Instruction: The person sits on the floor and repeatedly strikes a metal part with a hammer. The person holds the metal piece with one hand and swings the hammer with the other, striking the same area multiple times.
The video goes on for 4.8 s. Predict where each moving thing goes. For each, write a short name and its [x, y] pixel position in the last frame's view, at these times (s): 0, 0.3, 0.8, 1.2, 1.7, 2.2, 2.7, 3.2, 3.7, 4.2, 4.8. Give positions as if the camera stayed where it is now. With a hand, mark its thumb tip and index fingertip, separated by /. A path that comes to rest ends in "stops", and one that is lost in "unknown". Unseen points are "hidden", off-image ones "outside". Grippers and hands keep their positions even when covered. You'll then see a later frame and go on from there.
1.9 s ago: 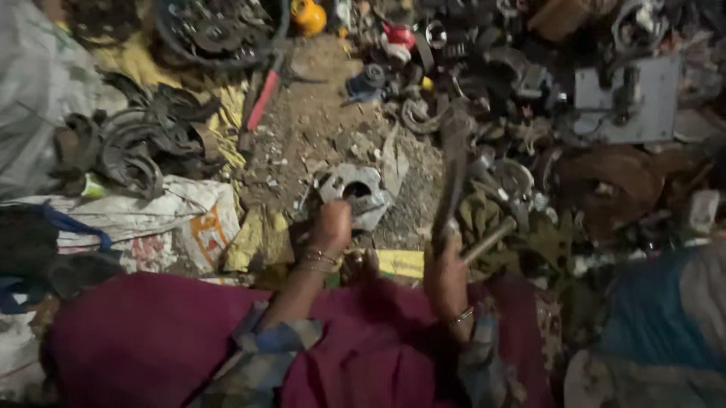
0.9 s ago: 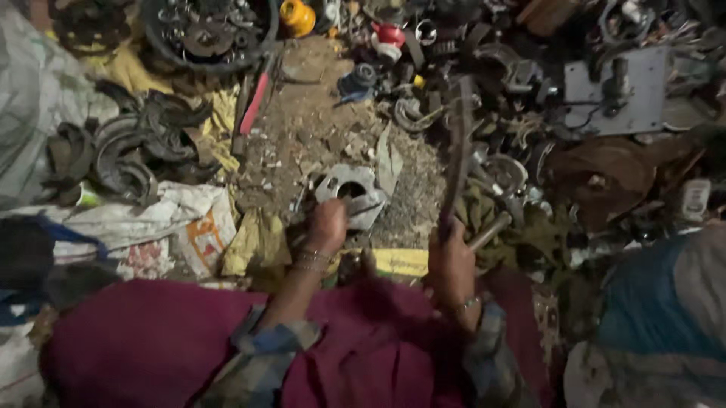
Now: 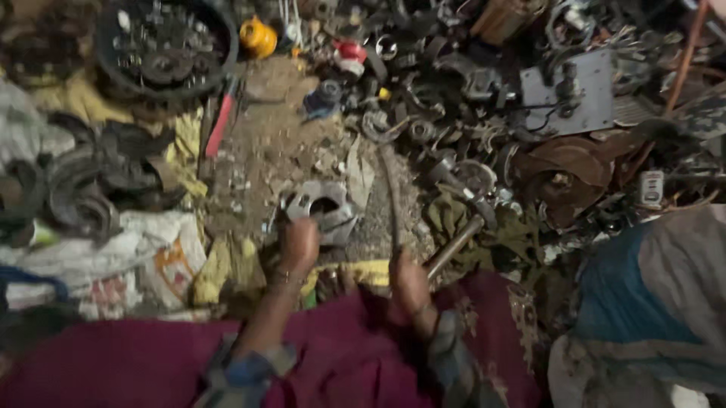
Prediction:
curved metal cleaver: [394, 202] [397, 212] [384, 223] [384, 220] [385, 221] [430, 210] [477, 213] [512, 219] [485, 208] [499, 212] [486, 239]
small curved brake shoe: [328, 220] [338, 218] [337, 219] [324, 204] [320, 209] [332, 212] [333, 211] [331, 213] [331, 213] [327, 211] [326, 210]
left hand: [314, 225]/[311, 227] [345, 236]/[339, 201] [347, 222]/[338, 215] [318, 208]/[331, 207] [333, 210]/[317, 203] [328, 206]/[327, 209] [333, 207]/[329, 210] [333, 209]/[326, 212] stops
right hand: [406, 265]/[418, 252] [390, 264]/[400, 254] [379, 271]/[388, 266] [377, 268]/[385, 263] [379, 268]/[385, 261] [388, 271]/[398, 260] [400, 266]/[413, 250] [409, 265]/[413, 271] [411, 271]/[415, 272] [413, 267]/[416, 259] [395, 266]/[400, 258]

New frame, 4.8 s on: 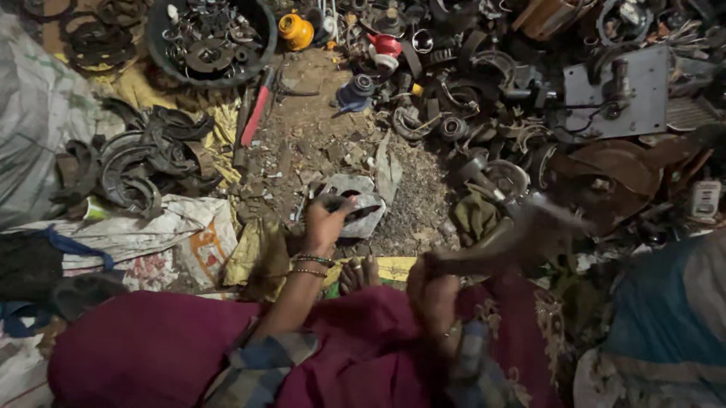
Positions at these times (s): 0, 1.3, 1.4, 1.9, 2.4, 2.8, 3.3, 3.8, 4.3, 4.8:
curved metal cleaver: [510, 244] [401, 209] [398, 205] [372, 210] [391, 204] [385, 207] [383, 214] [380, 211] [391, 213] [398, 214]
left hand: [353, 202]/[346, 207] [338, 209]/[331, 204] [336, 209]/[331, 203] [346, 219]/[332, 196] [339, 214]/[337, 219] [340, 206]/[338, 212] [339, 209]/[340, 211] [342, 206]/[339, 216] [344, 214]/[342, 218] [346, 216]/[343, 220]
right hand: [415, 263]/[420, 256] [396, 268]/[406, 256] [396, 266]/[406, 251] [384, 273]/[395, 255] [389, 263]/[397, 251] [397, 257]/[401, 254] [391, 260]/[395, 252] [397, 257]/[400, 253] [404, 256]/[402, 258] [400, 270]/[406, 258]

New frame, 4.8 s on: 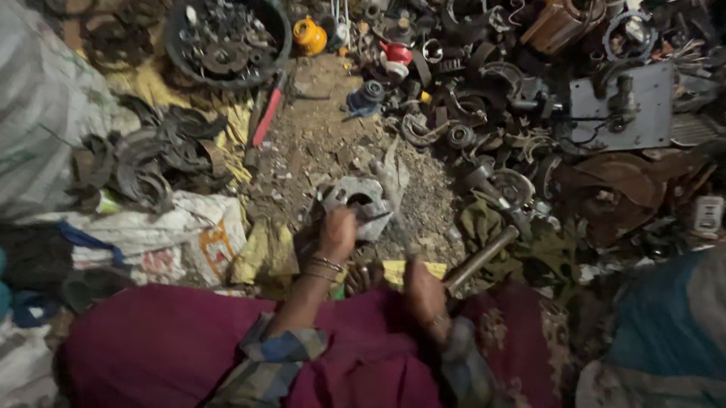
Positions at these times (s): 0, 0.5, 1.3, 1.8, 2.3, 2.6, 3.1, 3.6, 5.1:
curved metal cleaver: [406, 215] [423, 209] [478, 227] [426, 207] [418, 212] [414, 213] [415, 209] [417, 213] [393, 207]
small curved brake shoe: [365, 212] [367, 215] [368, 211] [377, 214] [392, 205] [390, 205] [386, 206] [376, 193] [369, 205]
left hand: [354, 216]/[350, 219] [348, 222]/[347, 222] [354, 215]/[354, 217] [367, 215]/[364, 206] [395, 208]/[387, 196] [395, 206]/[386, 198] [381, 202]/[382, 206] [377, 200]/[367, 203] [366, 197]/[358, 200]
right hand: [406, 270]/[413, 259] [421, 251]/[433, 241] [422, 262]/[431, 250] [412, 270]/[426, 259] [408, 265]/[417, 260] [404, 267]/[415, 263] [405, 265]/[414, 262] [409, 264]/[418, 258] [403, 270]/[414, 261]

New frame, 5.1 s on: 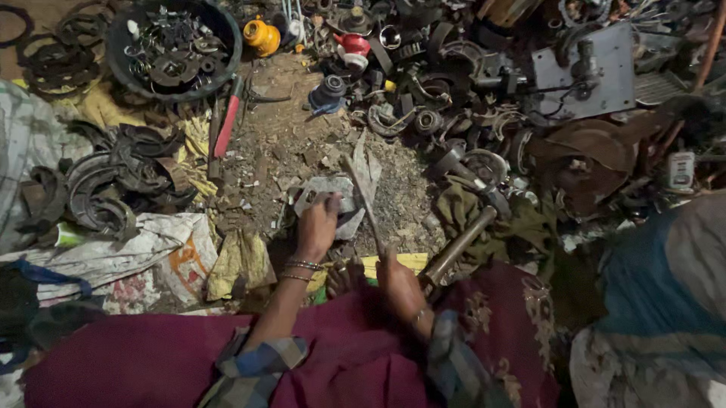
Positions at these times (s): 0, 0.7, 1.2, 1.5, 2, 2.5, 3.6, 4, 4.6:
curved metal cleaver: [365, 204] [421, 174] [432, 176] [378, 210] [386, 208] [378, 205] [382, 211] [373, 204] [372, 196]
small curved brake shoe: [340, 205] [338, 200] [340, 201] [338, 204] [348, 203] [347, 209] [348, 220] [343, 208] [346, 215]
left hand: [335, 197]/[330, 201] [334, 197]/[329, 201] [333, 198]/[328, 203] [334, 198]/[326, 202] [355, 207]/[340, 208] [340, 203]/[333, 204] stops
right hand: [381, 264]/[392, 254] [404, 261]/[412, 254] [480, 278]/[487, 270] [461, 271]/[467, 267] [389, 267]/[397, 252] [387, 269]/[397, 262] [389, 277]/[398, 266] [462, 279]/[477, 268] [473, 277]/[478, 273]

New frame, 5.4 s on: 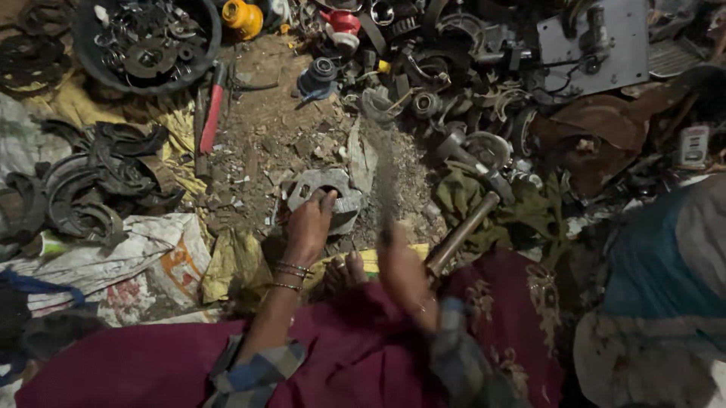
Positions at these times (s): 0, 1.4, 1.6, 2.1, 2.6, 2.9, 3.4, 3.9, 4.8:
curved metal cleaver: [386, 176] [445, 166] [359, 198] [379, 199] [391, 210] [441, 208] [399, 204] [372, 199] [395, 194]
small curved brake shoe: [340, 205] [338, 207] [339, 219] [330, 208] [331, 213] [328, 201] [328, 202] [329, 202] [327, 195]
left hand: [333, 197]/[327, 201] [330, 198]/[322, 202] [332, 199]/[321, 203] [320, 197]/[317, 195] [319, 196]/[314, 197] [319, 195]/[315, 196] [318, 197]/[315, 198] [319, 196]/[317, 196] [319, 192]/[313, 191]
right hand: [392, 248]/[404, 238] [398, 240]/[406, 235] [385, 256]/[391, 250] [485, 270]/[491, 265] [479, 269]/[484, 267] [406, 272]/[412, 259] [386, 254]/[391, 249] [404, 258]/[408, 255] [392, 255]/[398, 249]

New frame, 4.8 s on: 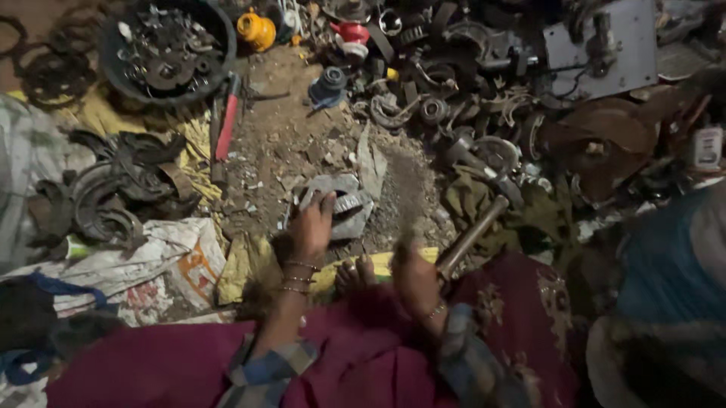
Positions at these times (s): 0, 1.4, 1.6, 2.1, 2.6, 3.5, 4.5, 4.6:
curved metal cleaver: [406, 202] [367, 215] [374, 197] [404, 187] [429, 171] [410, 173] [439, 160] [483, 195]
small curved brake shoe: [339, 203] [335, 210] [341, 212] [338, 212] [336, 211] [335, 213] [340, 216] [342, 218]
left hand: [331, 200]/[326, 199] [332, 217]/[321, 198] [330, 227]/[331, 204] [331, 228]/[330, 216] [333, 227]/[328, 214] [327, 233]/[324, 225] [331, 232]/[331, 215] [332, 236]/[329, 220]
right hand: [403, 262]/[410, 256] [386, 275]/[392, 262] [388, 267]/[396, 251] [398, 264]/[406, 255] [406, 261]/[415, 249] [445, 270]/[448, 266] [417, 239]/[424, 232] [411, 241]/[419, 239]

